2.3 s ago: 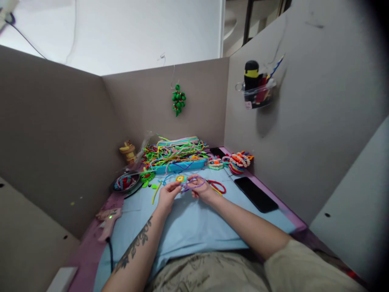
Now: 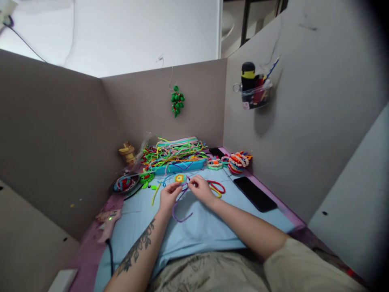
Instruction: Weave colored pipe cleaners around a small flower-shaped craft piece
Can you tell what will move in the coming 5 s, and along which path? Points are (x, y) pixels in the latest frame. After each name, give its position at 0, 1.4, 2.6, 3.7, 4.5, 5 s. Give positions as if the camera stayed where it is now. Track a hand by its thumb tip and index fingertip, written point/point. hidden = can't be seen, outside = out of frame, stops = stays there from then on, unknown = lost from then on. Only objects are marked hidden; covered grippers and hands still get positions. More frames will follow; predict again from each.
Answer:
purple pipe cleaner: (175, 213) (196, 203) (191, 213) (200, 178) (203, 170) (201, 172)
right hand: (189, 184)/(190, 187) (188, 184)/(186, 184) (187, 185)/(186, 186) (186, 187)/(186, 186) (193, 177)/(194, 178) (189, 182)/(191, 182)

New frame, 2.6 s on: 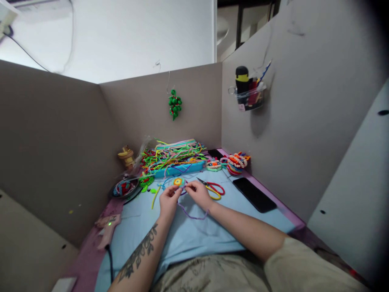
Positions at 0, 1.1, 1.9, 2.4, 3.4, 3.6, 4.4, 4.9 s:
purple pipe cleaner: (191, 217) (199, 181) (202, 172) (200, 174) (193, 178) (192, 177) (192, 183) (193, 182)
left hand: (181, 190)/(178, 187) (178, 188)/(175, 186) (183, 190)/(180, 185) (183, 191)/(182, 185) (173, 186)/(172, 182) (174, 187)/(173, 182) (180, 189)/(179, 184) (183, 191)/(182, 187)
right hand: (186, 188)/(185, 189) (185, 190)/(185, 189) (192, 180)/(193, 181) (188, 185)/(191, 184) (199, 182)/(198, 180) (199, 180)/(199, 181) (186, 189)/(189, 192) (181, 200)/(182, 194)

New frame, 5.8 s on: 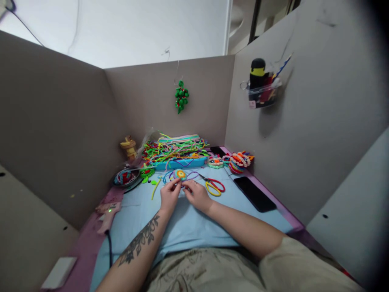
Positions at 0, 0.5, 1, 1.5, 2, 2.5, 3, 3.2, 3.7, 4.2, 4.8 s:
purple pipe cleaner: (192, 174) (183, 184) (186, 182) (197, 190) (204, 189) (199, 187) (194, 187) (197, 184) (207, 172) stops
left hand: (180, 183)/(181, 180) (178, 182)/(178, 178) (173, 179)/(172, 175) (181, 183)/(180, 178) (184, 184)/(183, 181) (184, 185)/(184, 181) (179, 182)/(177, 178) (179, 182)/(178, 179) (184, 184)/(182, 182) (183, 183)/(180, 178) (181, 184)/(177, 180)
right hand: (185, 190)/(182, 186) (185, 195)/(180, 197) (191, 181)/(187, 181) (185, 182)/(187, 181) (186, 181)/(187, 181) (186, 182)/(190, 186) (182, 190)/(184, 184) (186, 184)/(186, 185) (194, 173)/(195, 174) stops

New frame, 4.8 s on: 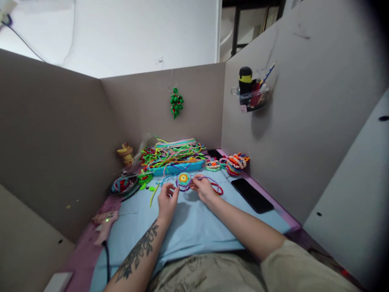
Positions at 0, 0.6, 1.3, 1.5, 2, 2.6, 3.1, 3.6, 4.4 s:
flower-shaped woven pipe cleaner craft: (184, 178) (180, 181) (181, 181) (180, 181) (159, 177) (163, 177) (172, 180) (181, 184) (178, 181)
purple pipe cleaner: (205, 178) (200, 181) (199, 183) (197, 184) (182, 184) (182, 177) (186, 169) (189, 175) (188, 176)
left hand: (179, 189)/(175, 186) (182, 189)/(180, 185) (183, 190)/(180, 183) (182, 189)/(179, 184) (161, 181)/(157, 179) (164, 182)/(160, 179) (173, 184)/(170, 181) (181, 189)/(178, 184) (178, 188)/(177, 184)
right hand: (192, 178)/(195, 178) (187, 183)/(190, 183) (185, 185)/(187, 188) (185, 186)/(186, 187) (190, 183)/(190, 185) (188, 185)/(190, 185) (192, 179)/(190, 179) (186, 186)/(188, 182) (176, 191)/(186, 175)

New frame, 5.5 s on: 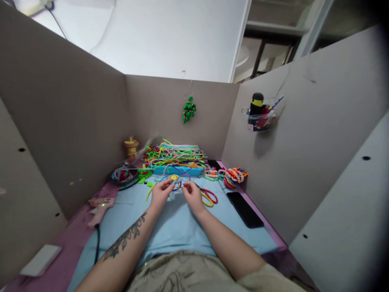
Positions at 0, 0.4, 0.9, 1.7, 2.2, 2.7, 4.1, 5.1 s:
flower-shaped woven pipe cleaner craft: (174, 178) (174, 179) (181, 183) (179, 183) (178, 181) (175, 180) (178, 180) (182, 182)
purple pipe cleaner: (184, 178) (185, 174) (187, 175) (187, 179) (185, 184) (172, 199) (179, 192) (183, 197)
right hand: (183, 187)/(184, 184) (188, 186)/(191, 182) (187, 185)/(188, 188) (184, 186)/(186, 185) (183, 192)/(189, 182) (171, 213)/(173, 208) (183, 187)/(183, 187) (182, 188)/(187, 193)

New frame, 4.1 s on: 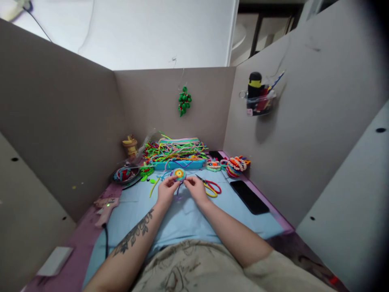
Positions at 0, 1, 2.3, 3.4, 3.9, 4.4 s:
purple pipe cleaner: (181, 186) (185, 191) (188, 174) (191, 174) (194, 173) (186, 177)
right hand: (185, 181)/(185, 181) (184, 182)/(189, 187) (190, 175)/(191, 175) (191, 176)/(190, 176) (192, 173)/(192, 177) (186, 178)/(186, 182)

